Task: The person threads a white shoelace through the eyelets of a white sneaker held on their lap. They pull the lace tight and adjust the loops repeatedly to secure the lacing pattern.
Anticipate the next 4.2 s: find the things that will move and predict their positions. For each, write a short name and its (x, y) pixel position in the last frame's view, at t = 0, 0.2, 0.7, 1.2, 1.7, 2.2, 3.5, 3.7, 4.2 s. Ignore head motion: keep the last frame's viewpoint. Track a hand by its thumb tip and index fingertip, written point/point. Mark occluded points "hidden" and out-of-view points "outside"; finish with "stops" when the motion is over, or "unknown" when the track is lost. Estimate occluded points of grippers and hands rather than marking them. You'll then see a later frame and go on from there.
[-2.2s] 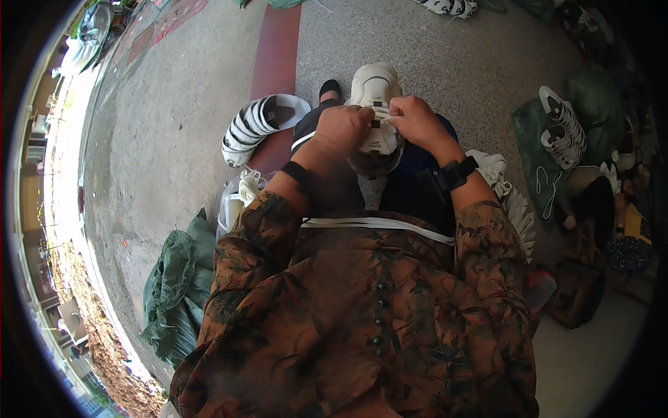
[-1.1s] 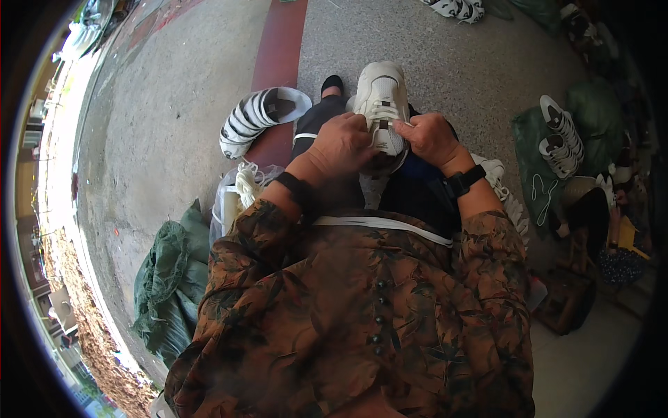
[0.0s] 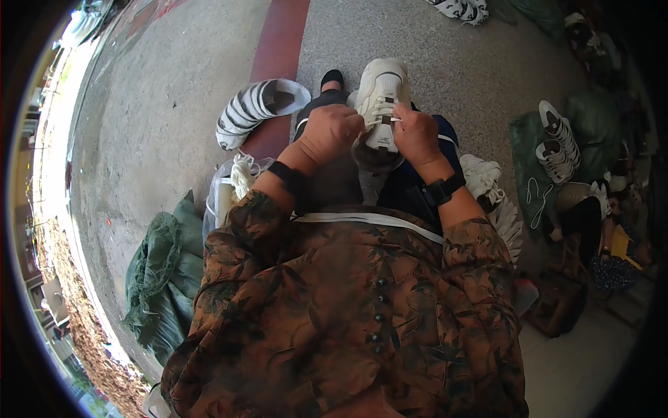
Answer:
left hand: (357, 130)/(356, 128) (361, 127)/(358, 114) (372, 126)/(369, 115) (370, 124)/(368, 114) (330, 124)/(329, 125) (218, 171)/(218, 173) (351, 130)/(345, 131) (353, 131)/(346, 131) (356, 126)/(349, 130)
right hand: (397, 120)/(396, 115) (400, 121)/(399, 114) (413, 120)/(404, 112) (416, 123)/(406, 115) (437, 141)/(432, 136) (505, 199)/(504, 197) (406, 119)/(411, 127) (407, 122)/(410, 120) (403, 124)/(409, 127)

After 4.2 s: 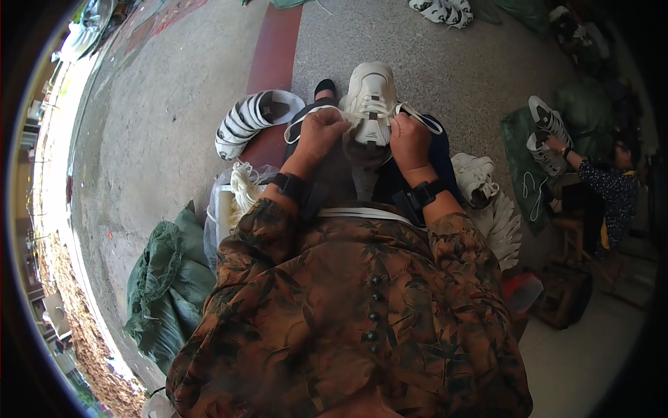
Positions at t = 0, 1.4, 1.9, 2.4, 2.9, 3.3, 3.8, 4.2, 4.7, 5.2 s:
white sneaker upper: (371, 110) (372, 100) (371, 100) (371, 96) (371, 96) (370, 103) stops
white shoelace: (374, 109) (369, 109) (369, 107) (369, 104) (317, 111) (371, 106) stops
left hand: (347, 125)/(341, 130) (353, 115)/(350, 118) (360, 128)/(358, 127) (354, 126)/(351, 124) (362, 122)/(364, 111) (353, 124)/(359, 121) (361, 131)/(362, 128) (365, 126)/(361, 121) (362, 127)/(360, 122) (364, 119)/(359, 120)
right hand: (391, 121)/(397, 123) (370, 129)/(366, 121) (370, 126)/(367, 124) (363, 125)/(363, 125) (373, 133)/(368, 116) (381, 132)/(372, 121) (381, 139)/(382, 116) (379, 136)/(383, 111) (383, 127)/(384, 111) (388, 118)/(387, 116)

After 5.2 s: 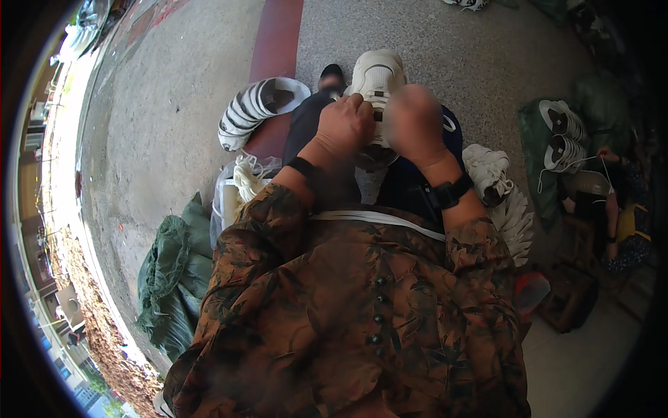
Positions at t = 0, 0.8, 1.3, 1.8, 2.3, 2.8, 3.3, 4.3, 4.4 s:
white shoelace: (378, 101) (378, 103) (376, 110) (377, 107) (376, 110) (392, 108) (396, 108) (378, 119) (379, 119)
left hand: (368, 115)/(363, 116) (368, 129)/(368, 124) (352, 133)/(344, 126) (353, 133)/(346, 124) (354, 137)/(348, 133) (395, 135)/(390, 131) (392, 129)/(387, 127) (238, 129)/(236, 141) (241, 131)/(239, 141)
right hand: (395, 116)/(394, 112) (396, 108)/(395, 107) (382, 132)/(383, 129) (364, 143)/(367, 139) (387, 136)/(391, 137) (431, 116)/(431, 125) (399, 134)/(409, 134) (471, 158)/(471, 162) (471, 159)/(471, 162)

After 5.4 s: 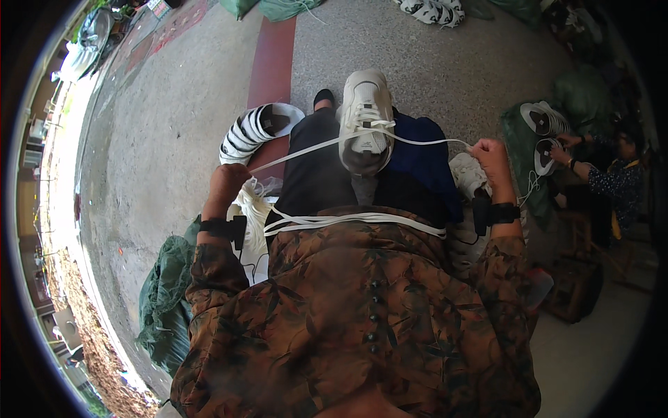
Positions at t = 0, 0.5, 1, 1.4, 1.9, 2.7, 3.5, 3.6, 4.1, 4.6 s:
left hand: (248, 176)/(246, 175) (342, 158)/(341, 164) (367, 155)/(366, 159) (377, 149)/(372, 152) (347, 175)/(344, 177) (344, 132)/(343, 128) (355, 141)/(351, 136) (350, 140)/(347, 131) (346, 132)/(339, 118) (325, 112)/(322, 106)
right hand: (467, 152)/(469, 153) (394, 129)/(395, 131) (384, 133)/(389, 134) (381, 142)/(387, 143) (384, 142)/(389, 148) (355, 146)/(355, 143) (359, 143)/(352, 143) (360, 153)/(357, 155) (368, 178)/(369, 168) (369, 170)/(368, 163)

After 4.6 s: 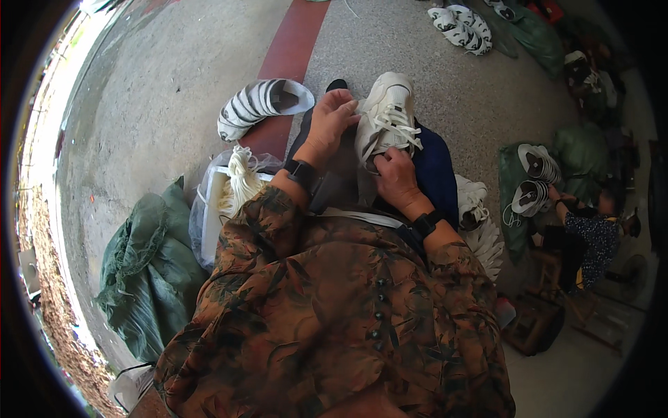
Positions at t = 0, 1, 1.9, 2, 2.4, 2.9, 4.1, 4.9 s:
white sneaker upper: (387, 119) (466, 131) (472, 198) stops
white shoelace: (395, 122) hidden (479, 204) stops
white shoelace: hidden hidden hidden hidden hidden hidden (312, 207) (346, 163)
left hand: (353, 102)/(351, 95) (380, 159)/(382, 149) (372, 172)/(374, 163) (371, 177)/(373, 170) (401, 139)/(400, 113) (323, 113)/(323, 107) (285, 196)/(283, 194) (212, 165)/(208, 167)
right hand: (379, 171)/(381, 163) (464, 143)/(473, 134) (429, 134)/(432, 133) (416, 129)/(428, 123) (398, 135)/(409, 116) (421, 146)/(430, 128) (380, 200)/(381, 193) (450, 172)/(449, 176)

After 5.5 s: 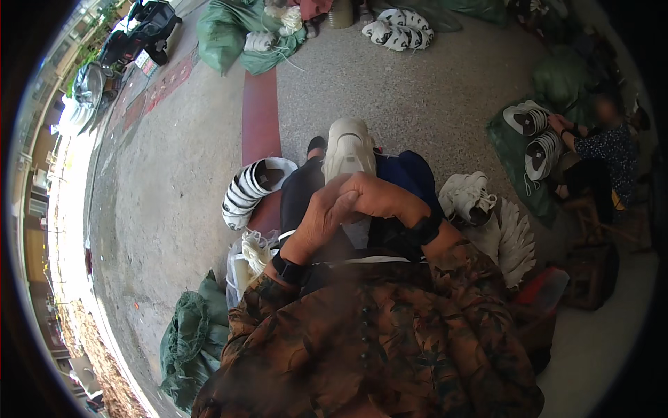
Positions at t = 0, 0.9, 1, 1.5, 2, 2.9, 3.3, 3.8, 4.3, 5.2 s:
white sneaker upper: (350, 154) (350, 154) (350, 154) (345, 163) (346, 165) stops
white shoelace: (284, 236) (346, 181) (351, 177) (345, 174) (340, 172) (340, 167) (342, 165) (344, 166) (345, 163) (334, 167)
left hand: (354, 193)/(353, 178) (351, 186)/(352, 184) (348, 178)/(348, 177) (342, 177)/(344, 177) (331, 192)/(331, 187) (333, 176)/(333, 174) (332, 173)/(332, 174) (337, 170)/(333, 171) (344, 167)/(339, 164) (307, 173)/(306, 170)
right hand: (340, 209)/(344, 212) (346, 191)/(351, 191) (349, 182)/(354, 182) (348, 169)/(354, 161) (348, 167)/(351, 160) (349, 164)/(349, 161) (351, 162)/(349, 161) (351, 167)/(352, 155) (351, 163)/(354, 157) (372, 161)/(369, 160)

